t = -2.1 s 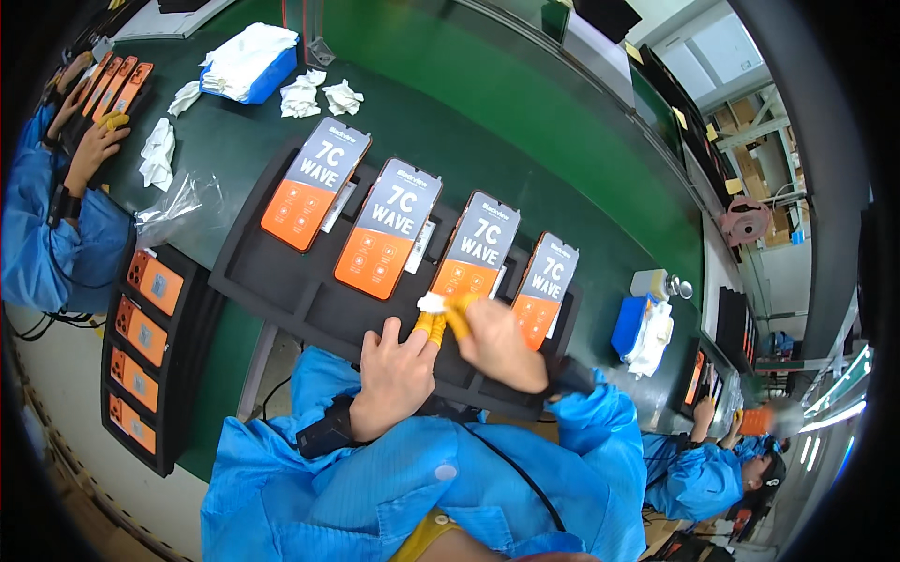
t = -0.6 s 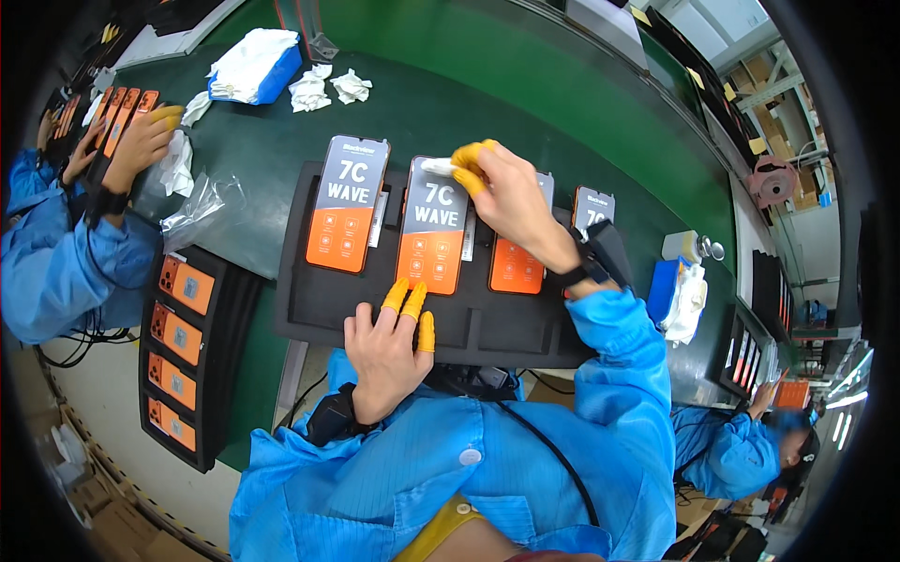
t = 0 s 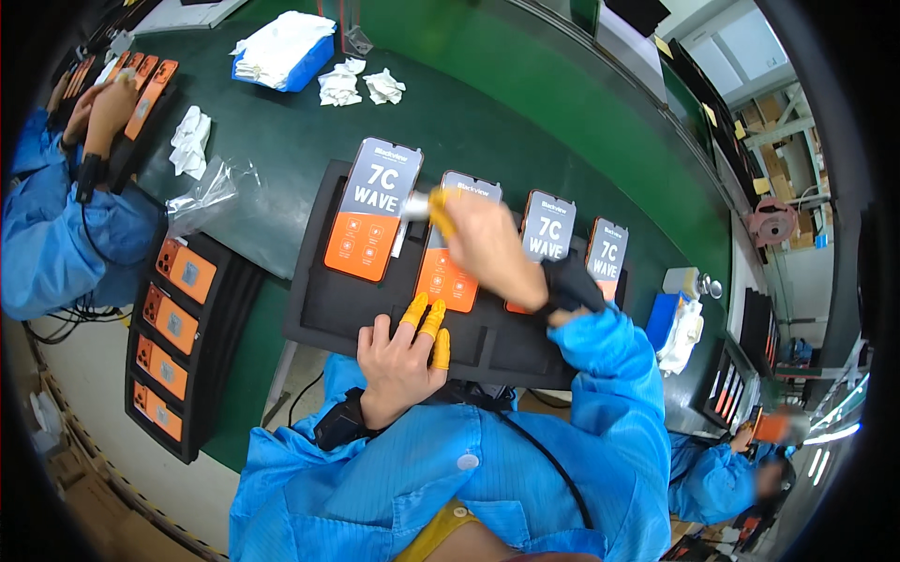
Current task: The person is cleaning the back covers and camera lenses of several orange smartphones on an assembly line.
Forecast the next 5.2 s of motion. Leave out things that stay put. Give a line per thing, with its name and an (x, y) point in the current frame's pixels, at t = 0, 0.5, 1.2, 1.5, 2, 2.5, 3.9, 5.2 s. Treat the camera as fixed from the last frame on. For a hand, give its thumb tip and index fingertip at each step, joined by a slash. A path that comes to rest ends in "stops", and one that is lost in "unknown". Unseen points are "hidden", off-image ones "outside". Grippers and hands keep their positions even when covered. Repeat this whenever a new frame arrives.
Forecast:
small white cleaning cloth: (416, 208) (434, 288) (406, 300) (428, 318) (411, 166) (369, 160) (345, 287) (671, 304)
black foam tray: (464, 295) (464, 295) (464, 295) (464, 295) (464, 295) (464, 295) (464, 295) (486, 294)
left hand: (436, 335)/(429, 322) (443, 330)/(434, 317) (432, 340)/(428, 327) (323, 279)/(323, 256) (375, 337)/(372, 311) (379, 344)/(375, 324) (378, 345)/(378, 321) (327, 306)/(331, 269)
right hand: (449, 224)/(444, 209) (462, 297)/(461, 282) (441, 306)/(428, 291) (466, 317)/(458, 310) (443, 171)/(443, 158) (410, 176)/(403, 160) (390, 287)/(376, 278) (664, 315)/(671, 307)

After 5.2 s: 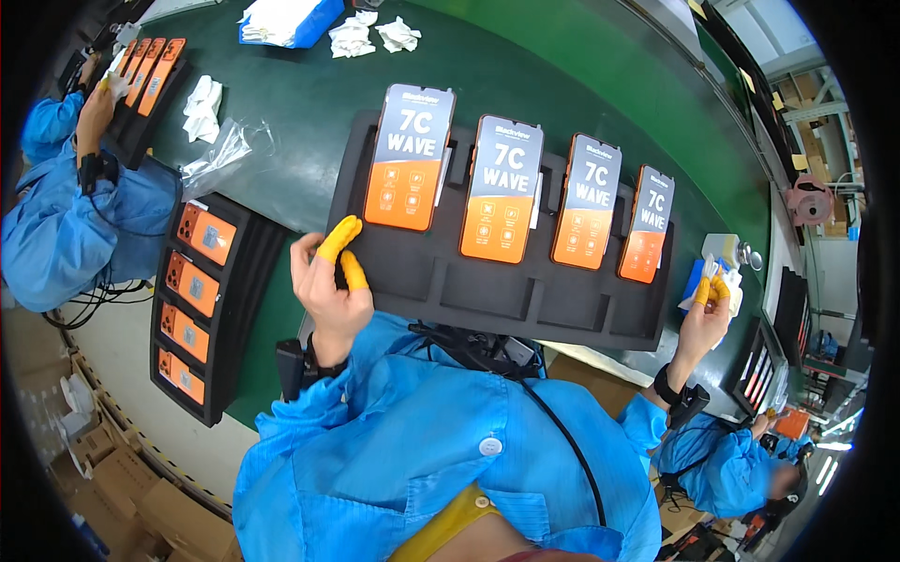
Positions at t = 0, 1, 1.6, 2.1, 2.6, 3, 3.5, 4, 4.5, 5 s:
orange smartphone: (409, 157) (409, 157) (409, 157) (409, 157) (409, 157) (409, 157) (409, 157) (409, 157) (409, 157) (417, 95)
orange smartphone: (502, 190) (502, 190) (502, 190) (502, 190) (502, 190) (502, 190) (502, 190) (502, 190) (502, 190) (489, 149)
orange smartphone: (586, 202) (586, 202) (586, 202) (586, 202) (586, 202) (586, 202) (564, 186) (540, 174) (559, 198) (568, 193)
orange smartphone: (645, 225) (645, 225) (645, 225) (645, 225) (645, 225) (645, 225) (636, 235) (660, 271) (622, 242) (631, 235)
small white cleaning cloth: (709, 271) (695, 270) (687, 271) (690, 278) (687, 272) (679, 273) (683, 295) stops
black foam tray: (509, 246) (526, 231) (518, 225) stops
left hand: (345, 263)/(346, 224) (335, 249)/(341, 224) (324, 236)/(332, 210) (339, 240)/(340, 218) (313, 217)/(318, 191) (308, 175)/(314, 154) (560, 258)/(565, 196) (522, 230)/(520, 198) (507, 215)/(517, 188) (406, 155)/(391, 108)
right hand: (701, 283)/(708, 275) (682, 294)/(692, 289) (676, 285)/(684, 281) (680, 289)/(687, 286) (672, 288)/(680, 286) (664, 296)/(675, 289) (584, 263)/(626, 241) (657, 304)/(677, 281) (624, 288)/(638, 265) (467, 194)/(467, 168)

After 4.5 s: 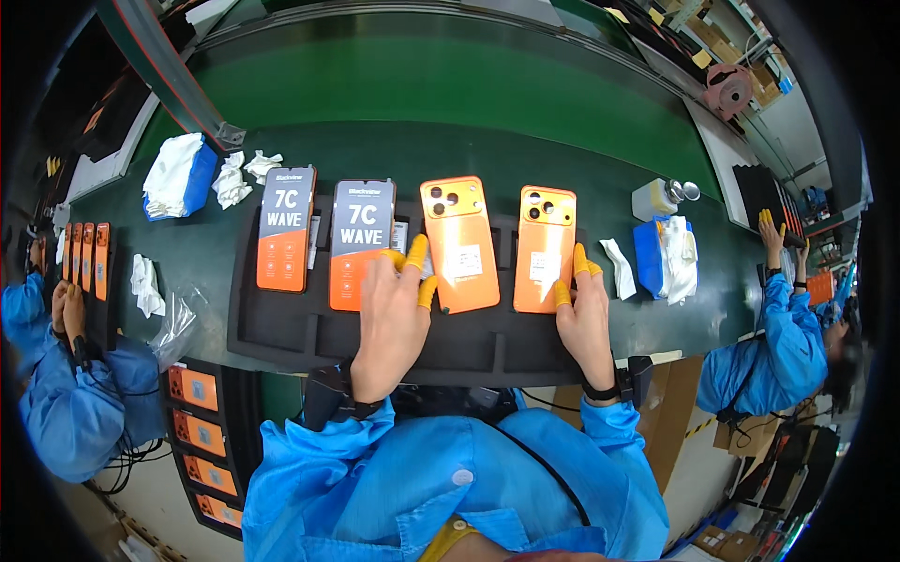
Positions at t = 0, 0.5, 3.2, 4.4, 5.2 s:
orange smartphone: (544, 250) (552, 238) (552, 238) (586, 275) (556, 251)
clear protective plastic films: hidden hidden hidden (622, 241) (573, 229)
left hand: (416, 284)/(414, 256) (314, 269)/(283, 236) (446, 384)/(439, 356) (535, 348)/(518, 326) (546, 351)/(546, 322)
right hand: (566, 291)/(571, 262) (368, 286)/(361, 262) unknown

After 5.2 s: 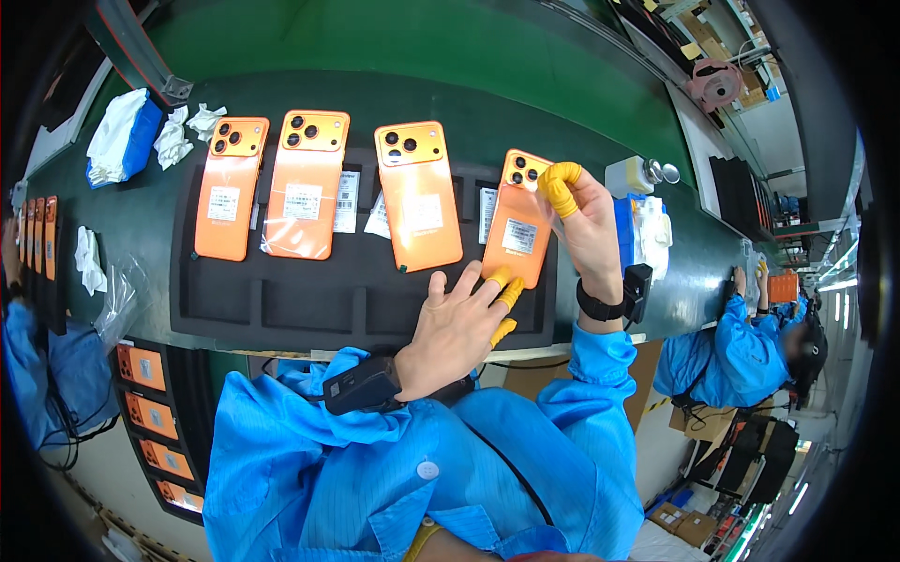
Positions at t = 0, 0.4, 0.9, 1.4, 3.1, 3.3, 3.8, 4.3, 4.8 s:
clear protective plastic films: (541, 197) (640, 150) (468, 263) (437, 217) (446, 9) outside (238, 190) (238, 202) (692, 76)
left hand: (504, 327)/(504, 295) (510, 323)/(509, 288) (428, 350)/(430, 332) (424, 319)/(417, 300) (338, 288)/(322, 261) (330, 287)/(311, 261) (289, 293)/(273, 281) (259, 282)/(248, 267) (241, 273)/(227, 258)
right hand: (551, 183)/(542, 180) (671, 160)/(666, 154) (415, 268)/(413, 248) (434, 244)/(431, 232) (466, 11)/(450, 14) (321, 65)/(320, 48) (227, 243)/(233, 226) (231, 196)/(233, 212) (721, 127)/(719, 104)

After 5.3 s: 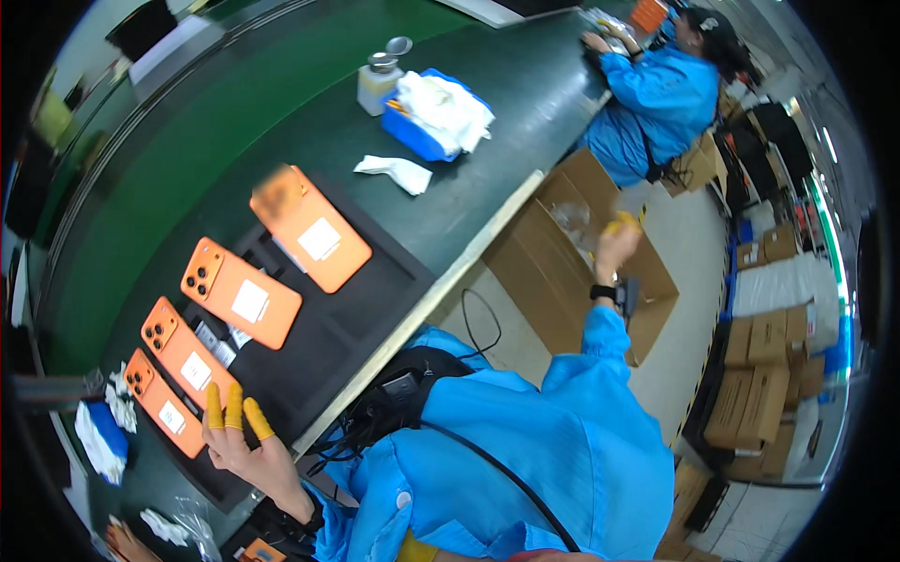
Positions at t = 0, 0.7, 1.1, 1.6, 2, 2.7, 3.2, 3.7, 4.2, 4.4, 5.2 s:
small white cleaning cloth: (395, 173) (395, 173) (395, 173) (395, 173) (391, 173) (274, 240) (280, 247) (275, 217) (267, 212) (268, 221) (288, 228)
black foam tray: (274, 337) (274, 337) (274, 337) (278, 352) (275, 358) (272, 371) stops
open cardboard box: (577, 260) (584, 253) (556, 271) (436, 331) stops
left hand: (249, 407)/(232, 390) (329, 401)/(304, 382) (354, 399)/(322, 384) (350, 406)/(318, 390) (343, 420)/(317, 402) (390, 342)/(371, 320) (392, 347)/(376, 327) (386, 343)/(370, 324) (380, 340)/(364, 321) stops
right hand: (612, 225)/(624, 217) (578, 230)/(583, 225) (554, 260)/(552, 260) (490, 295)/(488, 286) (427, 184)/(422, 166) (300, 222)/(287, 217) (322, 230)/(306, 231) (314, 214)/(303, 205) (299, 207)/(289, 198) (297, 207)/(281, 201) (313, 216)/(304, 209)

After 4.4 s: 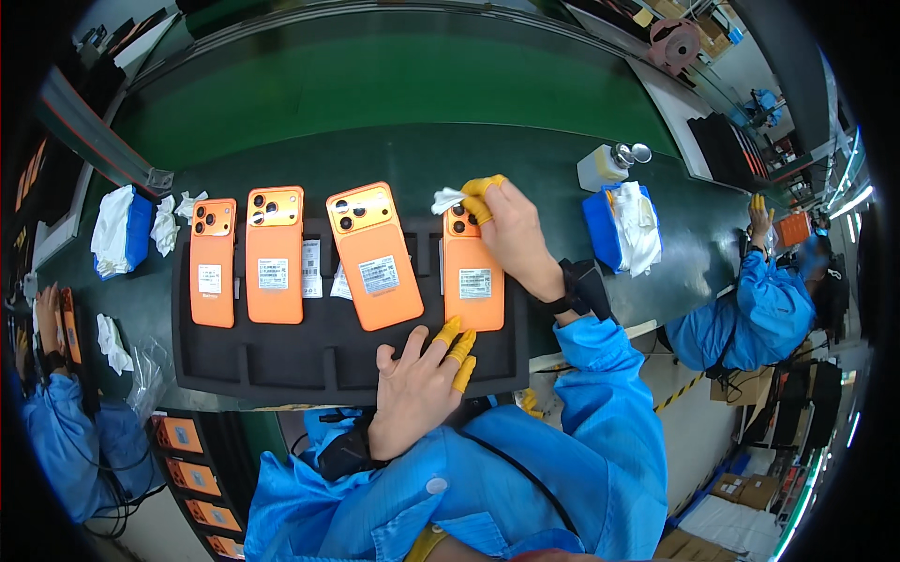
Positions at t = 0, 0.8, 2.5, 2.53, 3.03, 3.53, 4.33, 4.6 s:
small white cleaning cloth: (449, 200) (463, 218) (456, 300) (454, 311) (435, 304) (408, 207) (354, 191) (364, 215)
left hand: (464, 365)/(462, 340) (470, 363)/(465, 342) (463, 361)/(456, 348) (463, 361)/(454, 350) (461, 359)/(452, 346) (405, 362)/(401, 354) (417, 362)/(402, 363) (417, 364)/(404, 360)
right hand: (478, 207)/(471, 192) (485, 225)/(484, 214) (477, 301)/(474, 285) (477, 309)/(472, 293) (469, 294)/(455, 285) (428, 218)/(419, 205) (389, 198)/(369, 186) (391, 215)/(376, 203)

